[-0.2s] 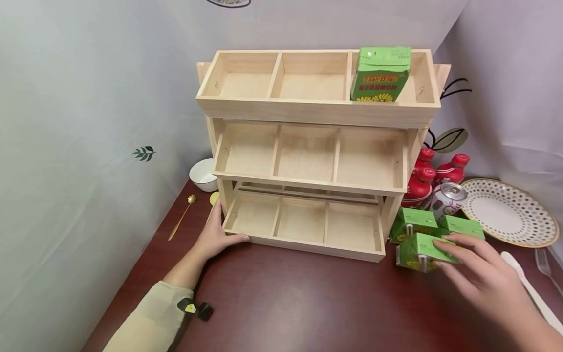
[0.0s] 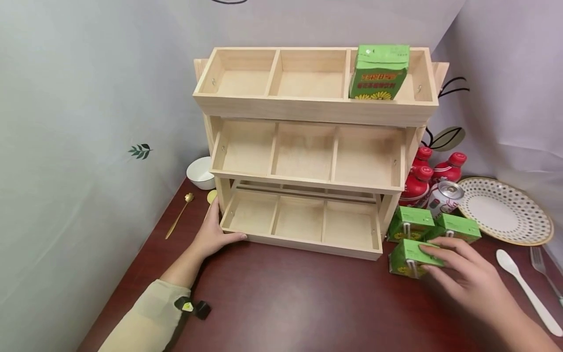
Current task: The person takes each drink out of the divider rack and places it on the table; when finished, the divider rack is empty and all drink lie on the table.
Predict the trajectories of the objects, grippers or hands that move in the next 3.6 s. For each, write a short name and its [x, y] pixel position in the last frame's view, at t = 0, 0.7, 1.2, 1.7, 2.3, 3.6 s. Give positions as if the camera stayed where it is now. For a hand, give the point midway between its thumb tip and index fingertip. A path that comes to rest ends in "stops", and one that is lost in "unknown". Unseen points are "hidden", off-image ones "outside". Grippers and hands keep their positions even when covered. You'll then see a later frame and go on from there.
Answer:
right hand: [426, 262] [424, 261] [432, 256] [454, 227] [504, 158] [390, 68]

